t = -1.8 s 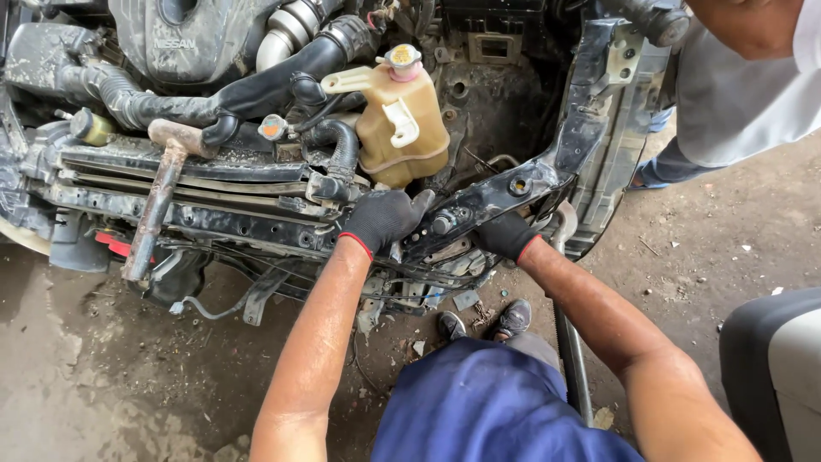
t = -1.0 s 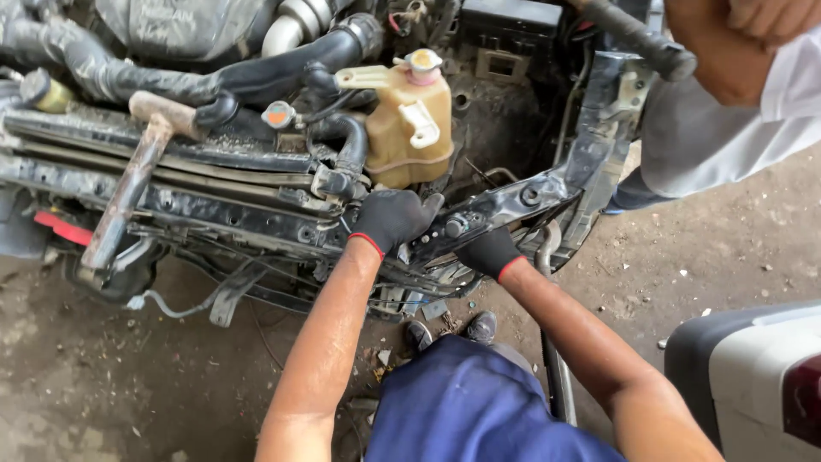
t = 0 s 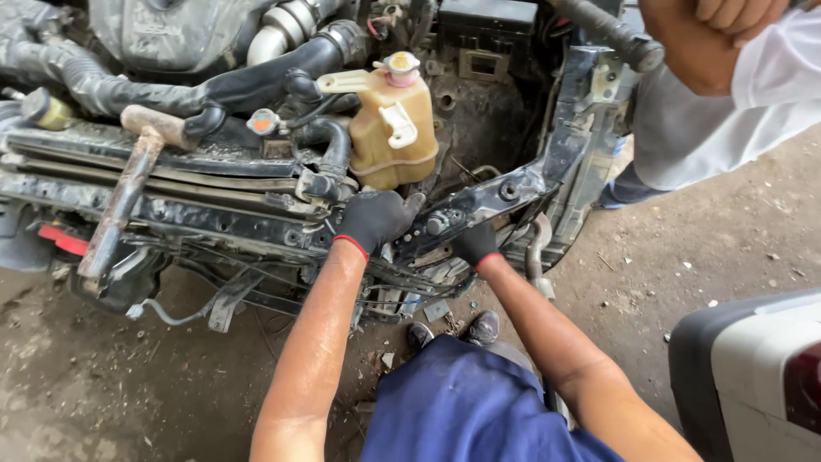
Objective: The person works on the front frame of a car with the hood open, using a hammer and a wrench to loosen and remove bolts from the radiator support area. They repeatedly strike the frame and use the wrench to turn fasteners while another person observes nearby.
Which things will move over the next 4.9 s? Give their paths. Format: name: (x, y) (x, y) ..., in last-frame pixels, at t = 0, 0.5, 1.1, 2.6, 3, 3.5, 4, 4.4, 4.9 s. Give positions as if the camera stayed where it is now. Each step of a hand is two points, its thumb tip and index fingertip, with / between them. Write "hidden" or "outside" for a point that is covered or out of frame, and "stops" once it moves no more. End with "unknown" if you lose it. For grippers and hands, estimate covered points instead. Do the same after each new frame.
left hand: (419, 192)/(395, 213) (417, 192)/(395, 211) (415, 192)/(397, 207) (422, 185)/(400, 210) (420, 189)/(399, 212) (419, 181)/(400, 211) (429, 198)/(400, 222) (431, 196)/(404, 221) (436, 203)/(415, 222)
right hand: (446, 222)/(444, 207) (441, 226)/(440, 220) (454, 233)/(453, 226) (457, 237)/(457, 230) (448, 239)/(448, 230) (419, 245)/(411, 225) (428, 259)/(425, 250) (414, 251)/(409, 230) (423, 244)/(417, 229)

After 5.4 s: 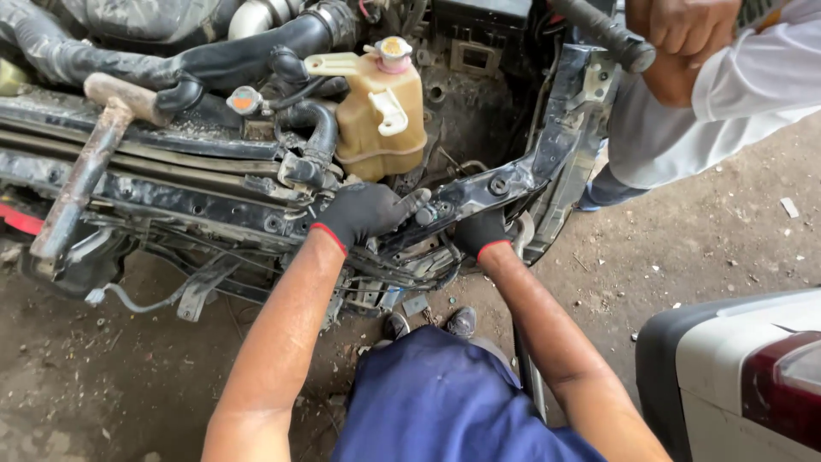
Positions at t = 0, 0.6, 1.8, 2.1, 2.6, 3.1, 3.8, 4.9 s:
black wiring harness: (454, 261) (450, 250) (452, 259) (455, 259) (454, 263) (428, 268) (456, 252) (454, 259)
left hand: (424, 189)/(389, 215) (427, 190)/(387, 207) (426, 191)/(388, 213) (429, 189)/(385, 213) (433, 193)/(395, 207) (431, 190)/(388, 211) (412, 196)/(403, 198) (420, 206)/(414, 206)
right hand: (449, 208)/(450, 196) (448, 208)/(449, 194) (441, 200)/(443, 192) (443, 203)/(445, 195) (437, 208)/(440, 203) (402, 239)/(391, 220) (449, 204)/(454, 191) (458, 204)/(458, 192)

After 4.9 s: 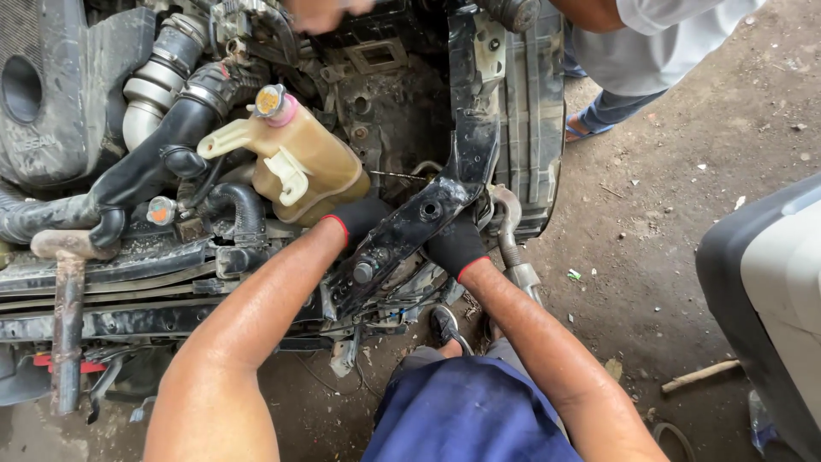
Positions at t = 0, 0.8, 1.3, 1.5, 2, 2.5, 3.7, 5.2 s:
black wiring harness: (443, 276) (437, 290) (436, 292) (428, 283) (421, 279) stops
left hand: (397, 230)/(393, 229) (398, 226)/(398, 218) (397, 231)/(397, 230) (395, 230)/(396, 232) (387, 228)/(385, 229) (341, 245)/(348, 258) (369, 263)/(369, 257) (478, 186)/(487, 188)
right hand: (423, 225)/(419, 211) (414, 232)/(415, 221) (411, 233)/(417, 230) (409, 234)/(410, 228) (433, 295)/(438, 280) (394, 231)/(395, 221) (457, 249)/(459, 241) (432, 244)/(449, 224)

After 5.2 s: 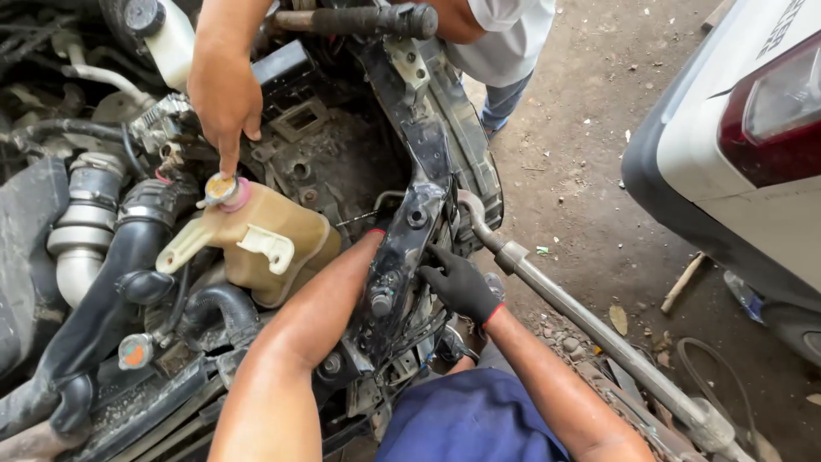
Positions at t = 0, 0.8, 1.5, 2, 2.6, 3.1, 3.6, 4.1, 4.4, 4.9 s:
left hand: (429, 204)/(436, 202) (402, 220)/(408, 209) (378, 271)/(372, 269) (379, 296)/(378, 297) (382, 391)/(391, 391) (438, 356)/(407, 346) (443, 347)/(421, 341) (447, 360)/(423, 355) (425, 373)/(392, 352) (370, 327)/(360, 334)
right hand: (422, 269)/(427, 246) (409, 257)/(412, 241) (438, 270)/(435, 252) (425, 262)/(414, 245) (497, 285)/(467, 281) (414, 324)/(378, 309) (405, 349)/(371, 334) (402, 349)/(375, 332) (416, 338)/(366, 325) (405, 324)/(361, 305)

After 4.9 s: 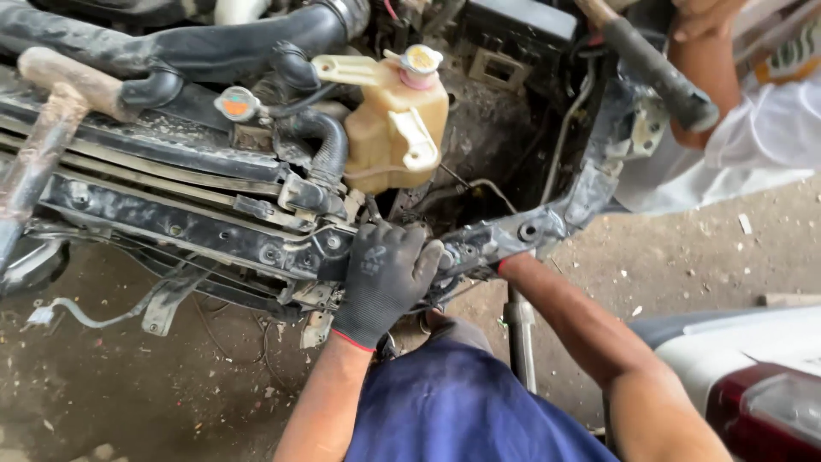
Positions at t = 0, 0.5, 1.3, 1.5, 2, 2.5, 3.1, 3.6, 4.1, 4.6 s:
left hand: (440, 243)/(421, 241) (436, 236)/(420, 233) (388, 237)/(370, 214) (389, 238)/(370, 216) (390, 238)/(374, 220) (441, 252)/(410, 240) (445, 227)/(400, 230) (442, 236)/(398, 243) (438, 244)/(405, 231) (431, 235)/(416, 223)
right hand: (449, 266)/(425, 223) (454, 237)/(440, 202) (410, 270)/(389, 242) (415, 281)/(397, 256) (419, 272)/(407, 238) (447, 258)/(443, 237) (450, 242)/(457, 229) (433, 236)/(431, 225) (441, 233)/(437, 236) (404, 240)/(394, 215)

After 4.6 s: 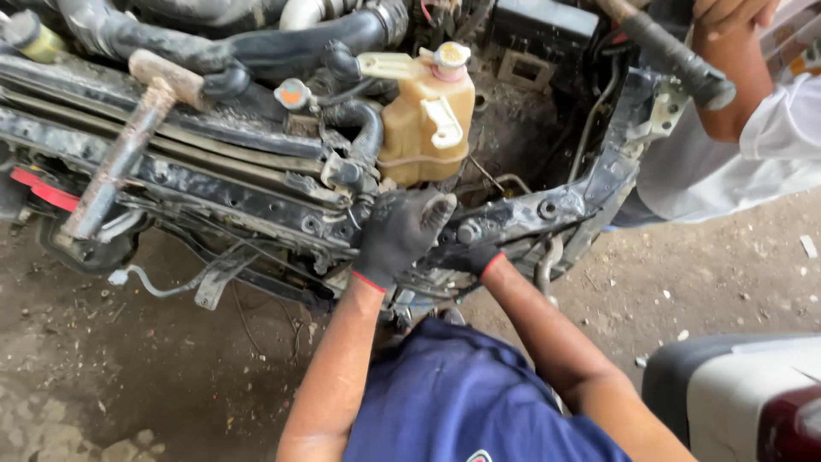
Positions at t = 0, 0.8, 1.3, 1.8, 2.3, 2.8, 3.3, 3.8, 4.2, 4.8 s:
left hand: (457, 209)/(445, 207) (471, 213)/(430, 231) (471, 216)/(431, 233) (472, 217)/(430, 231) (472, 216)/(425, 232) (477, 223)/(426, 230) (470, 216)/(424, 230) (461, 203)/(428, 224) (465, 213)/(430, 227) (465, 211)/(424, 232)
right hand: (431, 249)/(424, 227) (472, 259)/(474, 252) (463, 250)/(461, 243) (459, 257)/(460, 261) (458, 263)/(464, 252) (463, 259)/(455, 249) (464, 248)/(456, 266) (464, 251)/(455, 264) (455, 270)/(463, 253) (463, 268)/(465, 257)

